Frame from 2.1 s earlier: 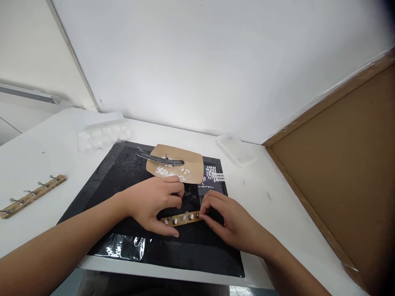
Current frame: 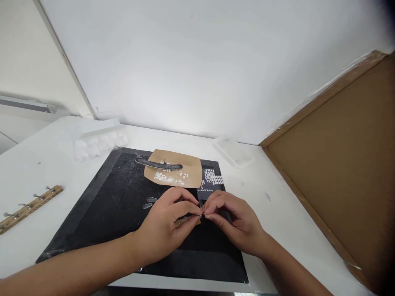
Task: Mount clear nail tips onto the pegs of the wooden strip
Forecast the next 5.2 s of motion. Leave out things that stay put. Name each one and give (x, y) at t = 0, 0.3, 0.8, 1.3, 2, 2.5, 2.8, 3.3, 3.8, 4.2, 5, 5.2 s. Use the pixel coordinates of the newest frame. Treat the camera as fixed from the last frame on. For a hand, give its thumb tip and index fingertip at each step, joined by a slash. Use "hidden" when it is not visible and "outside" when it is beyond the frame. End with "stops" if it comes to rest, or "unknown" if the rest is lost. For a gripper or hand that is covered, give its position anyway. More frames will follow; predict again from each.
small metal peg with white pad: (202, 215) (203, 209) (204, 213) (203, 214) (203, 216) (204, 218) (203, 219) (205, 226) (200, 216) (199, 217) (203, 212) (203, 211)
left hand: (198, 214)/(204, 214) (195, 211)/(210, 204) (200, 216)/(204, 214) (200, 217)/(205, 216) (202, 220)/(204, 217) (201, 223)/(205, 223) (199, 225)/(203, 225) (199, 229)/(201, 231) (195, 222)/(199, 222) (195, 224)/(196, 225) (198, 219)/(201, 213) (196, 216)/(202, 213)
right hand: (208, 213)/(207, 216) (211, 212)/(210, 214) (209, 213)/(208, 216) (208, 214)/(207, 218) (207, 216)/(207, 220) (205, 218)/(205, 219) (203, 220)/(205, 219) (205, 229)/(207, 224) (204, 216)/(202, 215) (203, 217)/(203, 219) (205, 215)/(209, 217) (204, 214)/(209, 217)

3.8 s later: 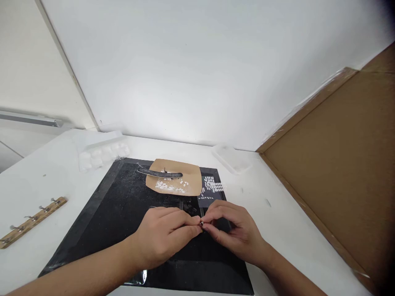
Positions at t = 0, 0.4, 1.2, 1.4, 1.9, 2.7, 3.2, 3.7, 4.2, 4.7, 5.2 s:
small metal peg with white pad: (201, 224) (200, 224) (204, 220) (204, 218) (193, 199) (174, 175) (174, 175) (174, 175) stops
left hand: (197, 230)/(200, 229) (197, 232)/(197, 232) (199, 226)/(202, 220) (197, 224)/(202, 220) (186, 203)/(191, 198) (171, 181)/(173, 175) (171, 179)/(173, 174) (171, 180)/(173, 175) stops
right hand: (205, 224)/(203, 222) (204, 225)/(204, 227) (206, 223)/(210, 225) (205, 221)/(210, 224) (202, 212)/(204, 210) (213, 200)/(206, 202) (211, 201)/(213, 202) (218, 189)/(208, 195) (217, 200)/(220, 202) (215, 193)/(216, 199) (217, 197)/(217, 203)

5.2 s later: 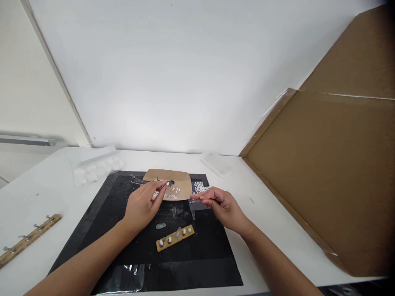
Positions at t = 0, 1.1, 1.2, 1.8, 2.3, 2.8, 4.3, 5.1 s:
small metal peg with white pad: (167, 184) (167, 184) (167, 184) (167, 184) (175, 193) (178, 200) (184, 203) (183, 209)
left hand: (164, 188)/(167, 183) (164, 188)/(166, 183) (164, 189)/(166, 183) (164, 188)/(167, 184) (170, 195)/(174, 194) (178, 206)/(177, 202) (174, 208)/(182, 202) (178, 212)/(183, 206)
right hand: (204, 198)/(205, 204) (203, 202)/(200, 203) (204, 201)/(199, 202) (202, 201)/(204, 201) (202, 198)/(201, 180) (182, 203)/(176, 189) (185, 205)/(182, 207) (185, 208)/(185, 215)

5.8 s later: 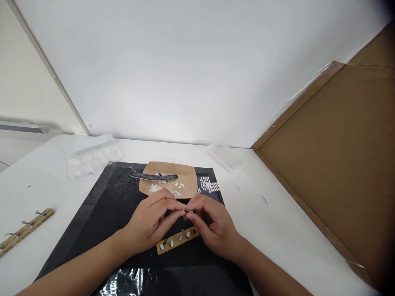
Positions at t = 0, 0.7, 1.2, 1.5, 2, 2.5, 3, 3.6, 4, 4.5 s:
small metal peg with white pad: (186, 210) (186, 212) (187, 211) (185, 211) (184, 212) (183, 213) (185, 211) (186, 214) (187, 216) (186, 220)
left hand: (178, 211)/(185, 207) (179, 210)/(188, 209) (179, 210)/(186, 209) (179, 211)/(184, 213) (177, 213)/(178, 219) (176, 214)/(176, 220) (182, 212)/(181, 218) (183, 217)/(186, 215) (181, 220)/(188, 215) (181, 221)/(186, 221)

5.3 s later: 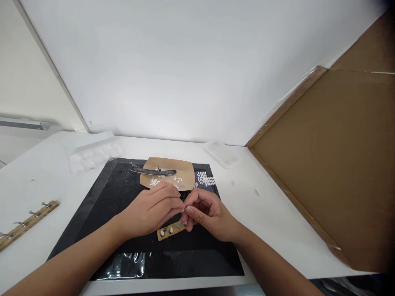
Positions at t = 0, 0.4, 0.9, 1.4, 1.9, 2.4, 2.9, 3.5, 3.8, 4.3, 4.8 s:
left hand: (179, 207)/(184, 207) (179, 203)/(182, 198) (178, 205)/(185, 200) (178, 204)/(183, 203) (178, 204)/(182, 204) (179, 202)/(182, 204) (177, 205)/(180, 207) (180, 206)/(180, 210) stops
right hand: (187, 210)/(188, 209) (189, 205)/(188, 203) (189, 204)/(188, 203) (190, 204)/(186, 204) (190, 202)/(188, 205) (190, 202)/(186, 203) (189, 202)/(185, 206) (186, 205)/(184, 207) (182, 206)/(184, 208) (183, 208)/(185, 209) (186, 205)/(186, 208)

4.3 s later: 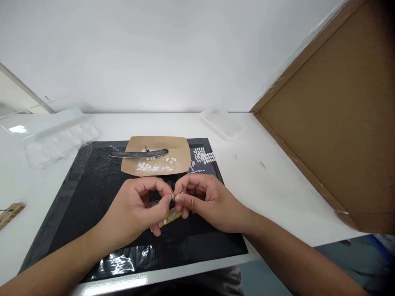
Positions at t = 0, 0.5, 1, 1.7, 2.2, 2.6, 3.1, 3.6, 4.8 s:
small metal peg with white pad: (173, 197) (175, 196) (176, 195) (180, 193) (189, 204) (196, 202) (190, 205) (191, 205) (192, 209)
small metal peg with white pad: (154, 226) (154, 226) (154, 226) (154, 226) (154, 226) (154, 226) (154, 226) (154, 226) (171, 195)
left hand: (176, 200)/(172, 205) (175, 195)/(172, 202) (177, 198)/(175, 204) (177, 194)/(177, 200) (147, 188)/(174, 172) (163, 203)/(171, 191) (170, 243)/(162, 217) (158, 237)/(153, 222) (170, 197)/(169, 194)
right hand: (171, 204)/(176, 200) (175, 200)/(178, 199) (175, 200)/(178, 199) (186, 189)/(181, 192) (191, 205)/(191, 205) (194, 206)/(197, 204) (188, 208)/(190, 207) (191, 207)/(190, 206) (197, 209)/(192, 194)

